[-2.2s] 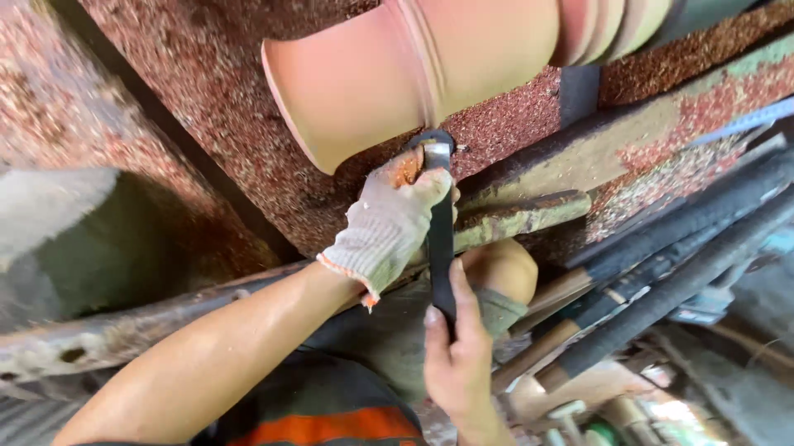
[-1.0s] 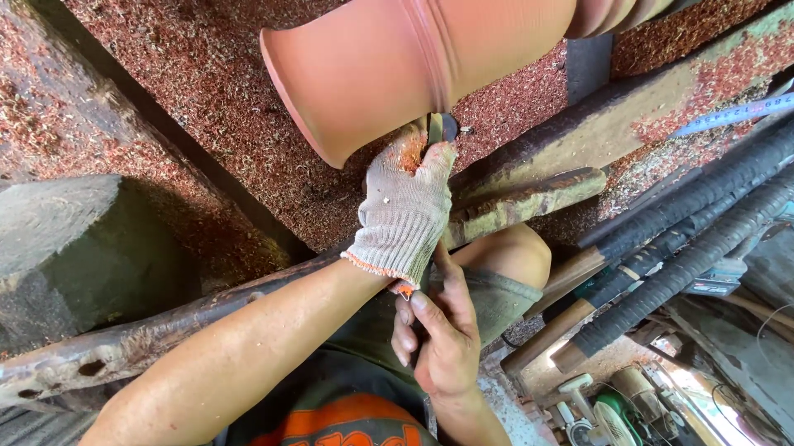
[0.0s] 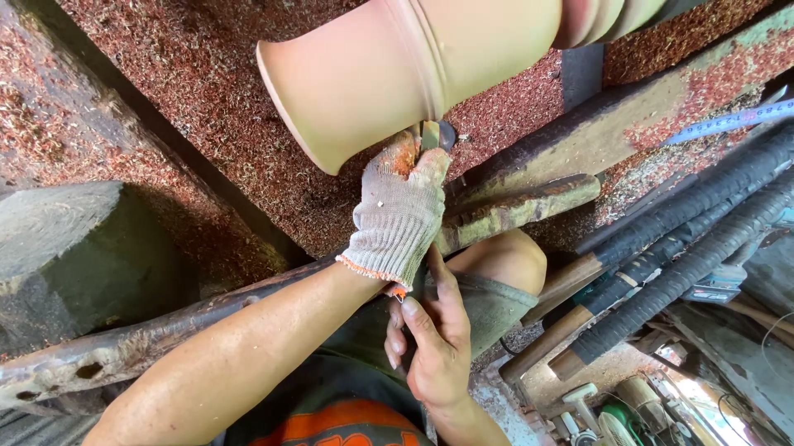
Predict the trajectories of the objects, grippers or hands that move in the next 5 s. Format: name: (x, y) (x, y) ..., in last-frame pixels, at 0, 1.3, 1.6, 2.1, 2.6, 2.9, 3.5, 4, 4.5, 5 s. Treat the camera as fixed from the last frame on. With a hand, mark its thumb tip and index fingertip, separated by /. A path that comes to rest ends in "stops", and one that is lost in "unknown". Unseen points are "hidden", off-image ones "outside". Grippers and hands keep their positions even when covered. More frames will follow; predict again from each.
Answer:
flat dark steel turning chisel: (424, 260) (489, 199) (490, 195) (515, 180) (517, 167) (515, 163) (517, 165) (518, 172) (513, 181) (485, 202)
left hand: (441, 155)/(442, 163) (469, 133)/(472, 133) (464, 133)/(469, 132) (466, 131)/(473, 134) (463, 135)/(471, 141) (459, 132)/(467, 138) (462, 132)/(469, 140) (464, 128)/(468, 137) (463, 128)/(462, 135) (450, 137)/(458, 145)
right hand: (410, 302)/(431, 246) (514, 270)/(512, 222) (520, 266)/(518, 217) (559, 241)/(557, 193) (604, 226)/(575, 181) (607, 223)/(570, 179) (593, 219)/(570, 175) (578, 224)/(566, 177) (565, 237)/(559, 192) (520, 268)/(517, 222)

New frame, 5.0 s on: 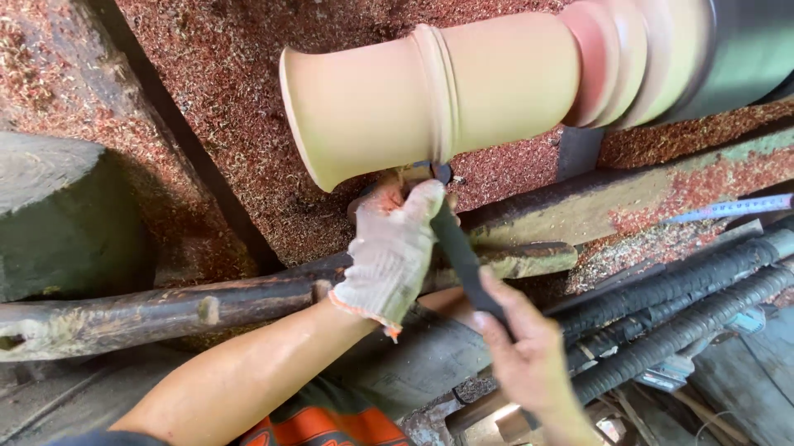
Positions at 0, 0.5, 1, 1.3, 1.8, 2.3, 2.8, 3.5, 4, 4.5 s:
flat dark steel turning chisel: (457, 250) (434, 249) (434, 249) (428, 248) (418, 249) (470, 245) (491, 253) (493, 236) (459, 200) (449, 208)
left hand: (435, 184)/(441, 192) (430, 167)/(435, 172) (431, 165)/(437, 171) (423, 167)/(422, 174) (401, 169)/(400, 170) (382, 248)/(374, 178) (389, 187)/(350, 60) (363, 318)/(274, 281) (462, 111)/(454, 132) (432, 104)/(433, 132)
right hand: (477, 320)/(483, 275) (436, 300)/(447, 264) (435, 300)/(449, 266) (432, 296)/(440, 261) (427, 299)/(436, 263) (475, 321)/(489, 276) (483, 317)/(509, 270) (476, 299)/(496, 254) (455, 256)/(469, 213) (454, 259)/(463, 216)

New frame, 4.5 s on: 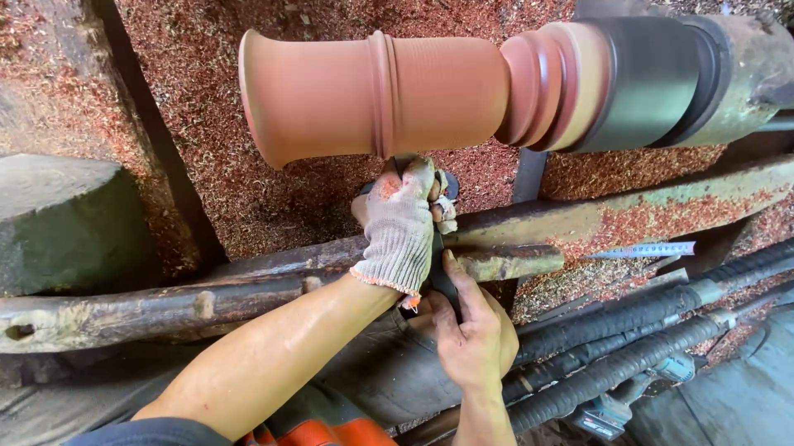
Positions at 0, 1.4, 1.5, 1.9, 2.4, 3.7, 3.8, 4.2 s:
flat dark steel turning chisel: (437, 251) (442, 263) (444, 266) (448, 256) (455, 251) (448, 261) (450, 260) (457, 262)
left hand: (429, 162)/(428, 185) (408, 171)/(409, 193) (421, 170)/(422, 195) (443, 163)/(443, 188) (463, 157)/(462, 185) (441, 161)/(446, 183) (443, 161)/(447, 178) (466, 157)/(464, 179)
right hand: (437, 298)/(447, 259) (438, 302)/(450, 261) (440, 303)/(451, 262) (443, 300)/(457, 262) (448, 295)/(465, 259) (444, 299)/(460, 261) (445, 299)/(460, 262) (449, 296)/(470, 265)

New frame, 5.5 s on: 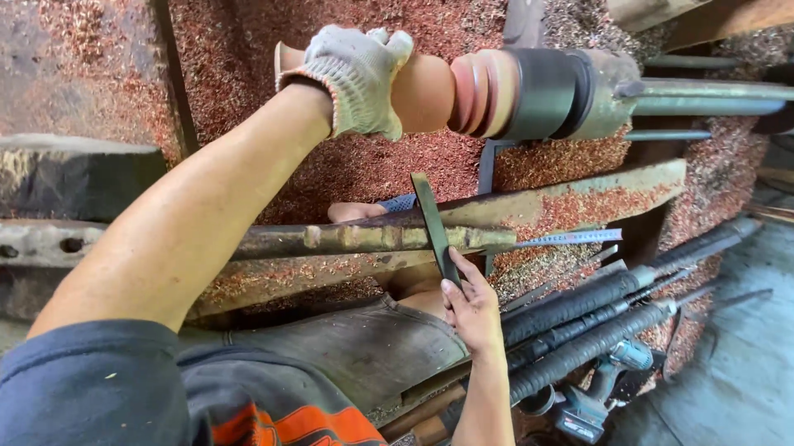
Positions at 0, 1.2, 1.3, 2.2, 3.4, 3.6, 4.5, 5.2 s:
flat dark steel turning chisel: (434, 228) (419, 216) (419, 218) (416, 217) (432, 221) (432, 221) (438, 217) (430, 226)
left hand: (395, 138)/(396, 47) (392, 160)/(396, 173) (393, 161)/(396, 174) (408, 152)/(414, 167) (409, 145)/(415, 161) (415, 144)/(422, 161) (429, 144)/(435, 162) (389, 167)/(393, 179)
right hand: (442, 285)/(450, 252) (421, 256)/(428, 226) (421, 254)/(428, 226) (412, 249)/(427, 222) (425, 250)/(435, 219) (426, 250)/(437, 219) (438, 244)/(451, 212) (431, 251)/(436, 220)

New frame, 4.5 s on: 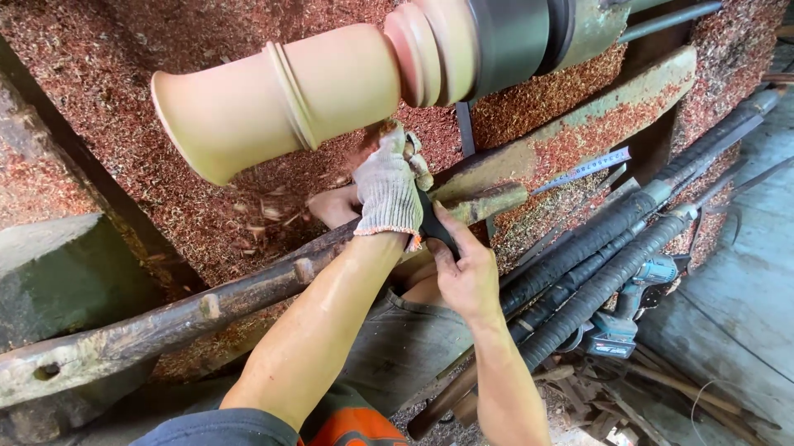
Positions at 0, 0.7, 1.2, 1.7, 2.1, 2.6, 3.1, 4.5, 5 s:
flat dark steel turning chisel: (428, 211) (423, 217) (421, 215) (423, 210) (429, 202) (414, 217) (406, 221) (426, 184) (433, 174)
left hand: (400, 128)/(412, 147) (364, 158)/(372, 170) (393, 139)/(402, 153) (399, 134)/(405, 147) (409, 124)/(413, 141) (402, 135)/(411, 155) (378, 139)/(387, 162) (395, 123)/(404, 138) (397, 118)/(406, 129)
right hand: (435, 241)/(441, 205) (429, 250)/(428, 212) (423, 253)/(423, 215) (431, 247)/(437, 208) (437, 243)/(445, 206) (419, 257)/(429, 222) (408, 258)/(417, 221) (450, 228)/(445, 190) (460, 215)/(455, 177)

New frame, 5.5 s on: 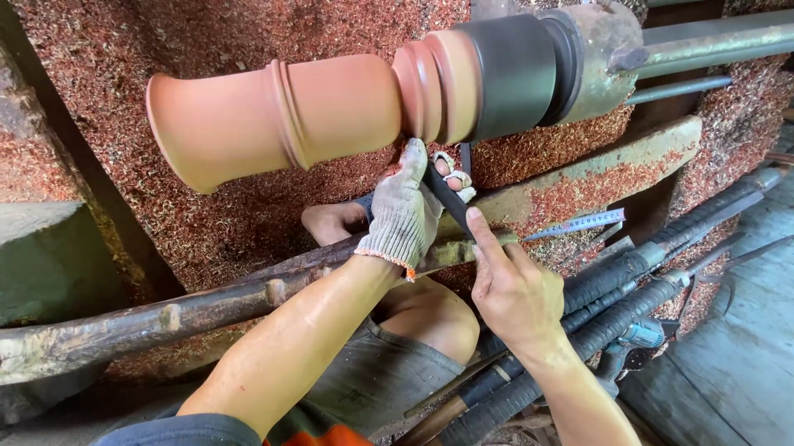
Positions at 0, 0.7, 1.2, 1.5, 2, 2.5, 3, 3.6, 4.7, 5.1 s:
flat dark steel turning chisel: (448, 198) (444, 202) (434, 214) (433, 222) (441, 208) (446, 199) (438, 209) (444, 230) (491, 311) (429, 263)
left hand: (415, 141)/(432, 160) (413, 142)/(429, 160) (411, 152)/(422, 172) (407, 156)/(417, 173) (411, 138)/(425, 161) (414, 135)/(428, 152) (408, 138)/(425, 167) (418, 157)/(434, 181) (419, 138)/(386, 65) (408, 216)/(401, 149)
right hand: (479, 253)/(472, 209) (471, 253)/(469, 213) (452, 261)/(458, 225) (440, 266)/(444, 227) (460, 252)/(461, 213) (470, 255)/(467, 207) (458, 253)/(460, 216) (451, 268)/(454, 228) (467, 346)/(494, 315) (407, 315)/(432, 272)

